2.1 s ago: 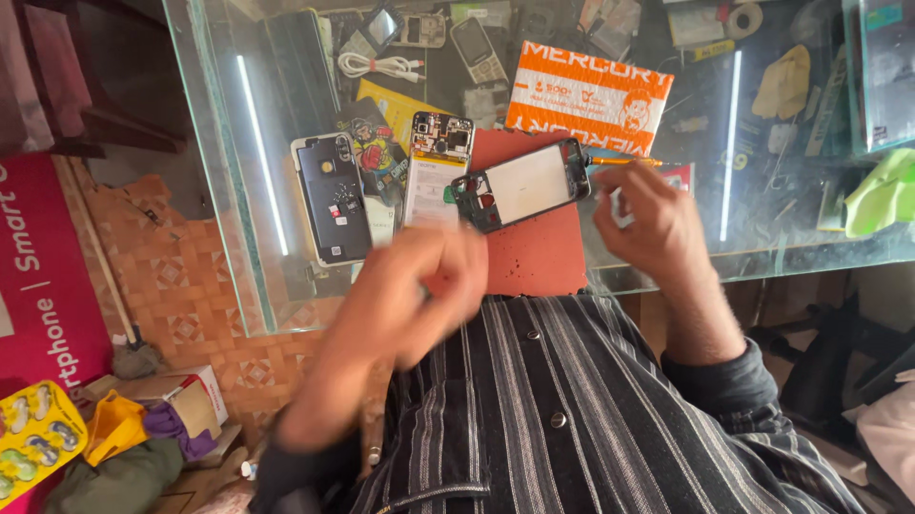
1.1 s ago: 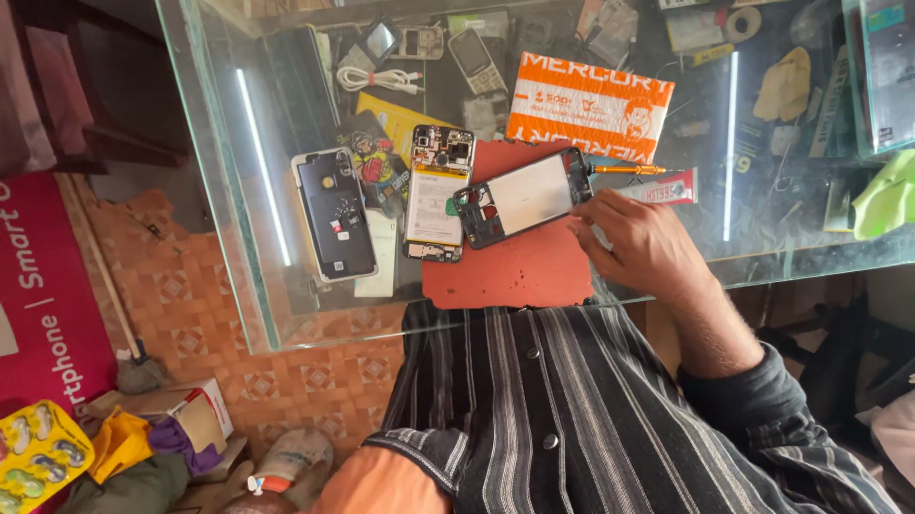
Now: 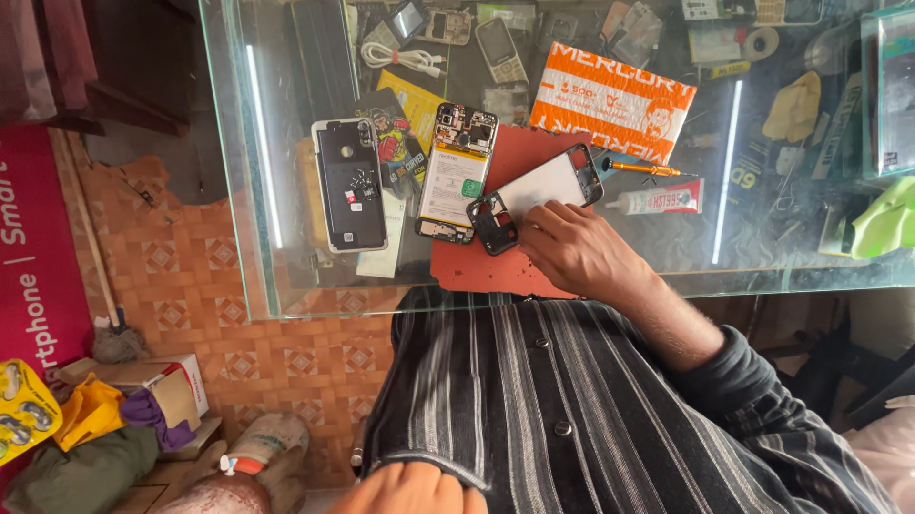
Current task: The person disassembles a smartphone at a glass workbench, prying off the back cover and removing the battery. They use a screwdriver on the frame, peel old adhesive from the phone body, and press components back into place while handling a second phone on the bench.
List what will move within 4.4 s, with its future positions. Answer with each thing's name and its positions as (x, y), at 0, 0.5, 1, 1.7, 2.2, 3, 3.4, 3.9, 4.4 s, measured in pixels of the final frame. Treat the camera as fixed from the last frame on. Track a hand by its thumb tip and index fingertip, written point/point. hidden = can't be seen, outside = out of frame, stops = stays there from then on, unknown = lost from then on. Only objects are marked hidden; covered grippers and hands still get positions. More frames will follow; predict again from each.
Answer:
orange and white Mercury packet: (612, 103) (612, 103) (612, 103) (612, 103) (612, 103) (601, 110) (603, 99) (626, 81) (491, 108)
left hand: (449, 510)/(434, 508) (407, 495)/(404, 458) outside/(392, 511) (441, 507)/(440, 489) (434, 498)/(437, 479) (503, 252)/(504, 229) (476, 201)/(455, 171) (473, 178)/(429, 123) (511, 174)/(488, 87)
right hand: (525, 251)/(528, 239) (538, 255)/(537, 242) (527, 270)/(526, 259) (601, 237)/(604, 230) (685, 210)/(688, 209) (627, 158)/(679, 100) (647, 117)/(663, 88) (684, 88)/(699, 66) (556, 118)/(548, 94)

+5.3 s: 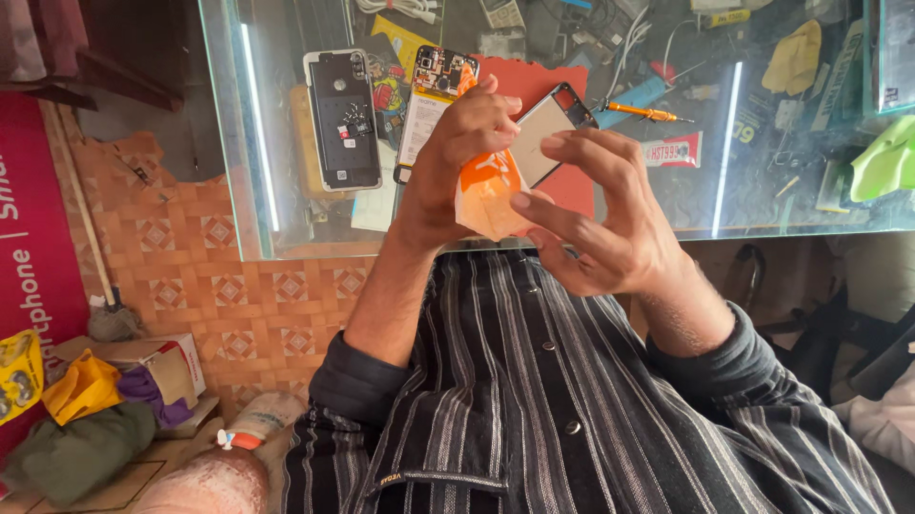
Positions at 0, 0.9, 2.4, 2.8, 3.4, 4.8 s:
black phone mid-frame with silver plate: (540, 137) (540, 137) (540, 137) (540, 137) (540, 137) (533, 119)
orange and white Mercury packet: (488, 178) (448, 101) (824, 83) (801, 76) stops
clear teal phone case package: (892, 51) (892, 51) (892, 51) (885, 53) (874, 56) (863, 57)
left hand: (544, 214)/(508, 140) (464, 151)/(495, 103) (561, 170)/(566, 98) (526, 219)/(501, 145) (513, 246)/(465, 158) (480, 163)/(475, 165)
right hand: (543, 223)/(521, 195) (551, 122)/(502, 108) (843, 154)/(901, 131) unknown

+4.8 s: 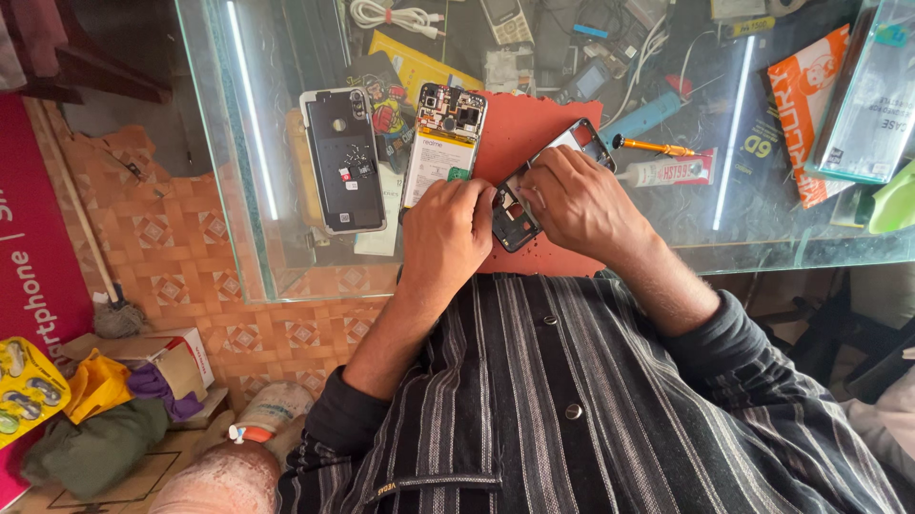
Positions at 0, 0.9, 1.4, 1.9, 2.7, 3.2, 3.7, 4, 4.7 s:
black phone mid-frame with silver plate: (550, 181) (490, 273) (508, 280) (550, 283) (572, 294) (605, 299) (551, 250) (527, 257) (564, 286)
left hand: (491, 191)/(486, 192) (416, 250)/(418, 255) (437, 249)/(438, 254) (467, 247)/(468, 249) (485, 274)/(479, 266) (481, 263)/(483, 264) (448, 224)/(451, 227) (445, 225)/(442, 228) (475, 234)/(478, 240)
right hand: (526, 193)/(535, 186) (574, 162)/(564, 153) (549, 159)/(560, 152) (585, 222)/(582, 207) (651, 173)/(641, 163) (640, 178)/(637, 163) (620, 194)/(606, 181) (678, 164)/(665, 164) (561, 247)/(560, 221)

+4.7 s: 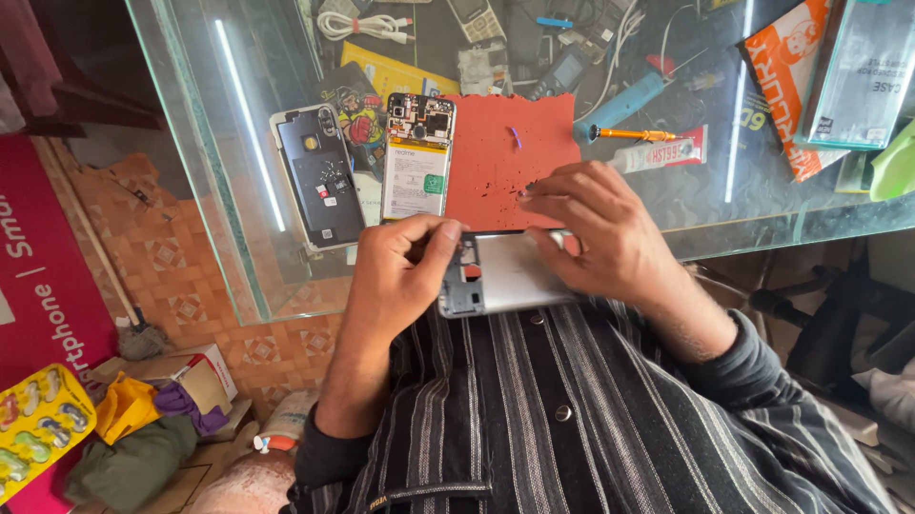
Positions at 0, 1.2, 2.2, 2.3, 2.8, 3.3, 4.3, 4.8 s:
black phone mid-frame with silver plate: (518, 273) (546, 296) (544, 289) (543, 290) (504, 276) (481, 311) (498, 260) (517, 260)
left hand: (452, 227)/(457, 233) (566, 363)/(507, 218) (567, 357)/(506, 216) (564, 355)/(502, 214) (453, 305)/(476, 184) (521, 236)/(557, 290) (532, 334)/(471, 190) (555, 330)/(499, 193)
right hand: (539, 232)/(534, 206) (543, 232)/(539, 226) (556, 234)/(549, 226) (555, 235)/(546, 225) (566, 209)/(555, 193) (557, 247)/(534, 207) (553, 215)/(544, 204) (555, 225)/(547, 215)

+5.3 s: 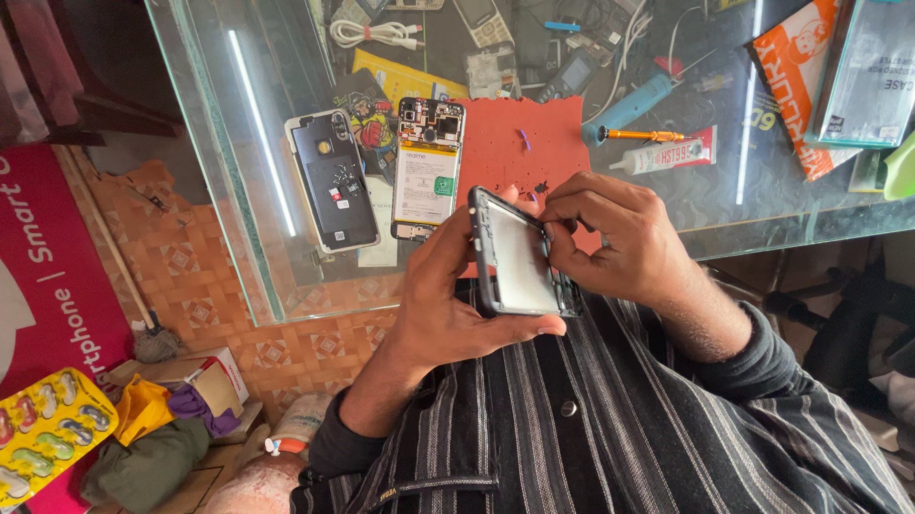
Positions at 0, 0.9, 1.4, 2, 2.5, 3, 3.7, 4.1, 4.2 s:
black phone mid-frame with silver plate: (520, 258) (467, 227) (424, 210) (459, 209) (551, 255) (542, 254) (551, 262) stops
left hand: (557, 328)/(509, 194) (493, 277)/(448, 173) (442, 243)/(385, 156) (493, 252)/(421, 215) (486, 236)/(488, 165) (495, 234)/(500, 194) (504, 246)/(510, 198) (510, 248)/(517, 204) (513, 250)/(521, 206)
right hand: (558, 226)/(552, 215) (599, 171)/(593, 162) (534, 203)/(538, 195) (594, 188)/(593, 186) (548, 230)/(550, 221) (552, 227)/(559, 215) (558, 230)/(558, 211) (561, 229)/(566, 214) (562, 230)/(567, 215)

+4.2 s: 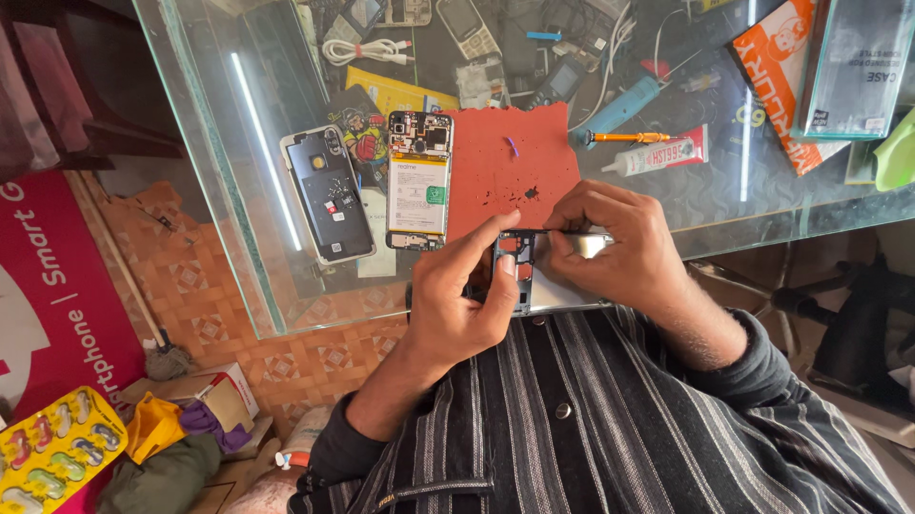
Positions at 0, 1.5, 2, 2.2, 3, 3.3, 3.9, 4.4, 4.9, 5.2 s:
black phone mid-frame with silver plate: (549, 273) (548, 279) (551, 295) (554, 304) (548, 295) (547, 294) (547, 294) (546, 290) (539, 274) (466, 255)
left hand: (506, 258)/(511, 214) (496, 269)/(498, 233) (547, 298)/(524, 289) (550, 307)/(526, 299) (527, 266)/(512, 270) (529, 265)/(511, 268) (530, 263)/(511, 266) (528, 260)/(511, 264) (497, 257)/(487, 255) (424, 262)/(413, 219)
right hand: (555, 236)/(559, 221) (568, 247)/(579, 230) (557, 287)/(584, 271) (558, 295)/(586, 278) (548, 257)/(559, 247) (544, 258)/(557, 246) (545, 261)/(556, 246) (558, 254)/(556, 244) (591, 211)/(588, 200) (522, 166)/(535, 150)

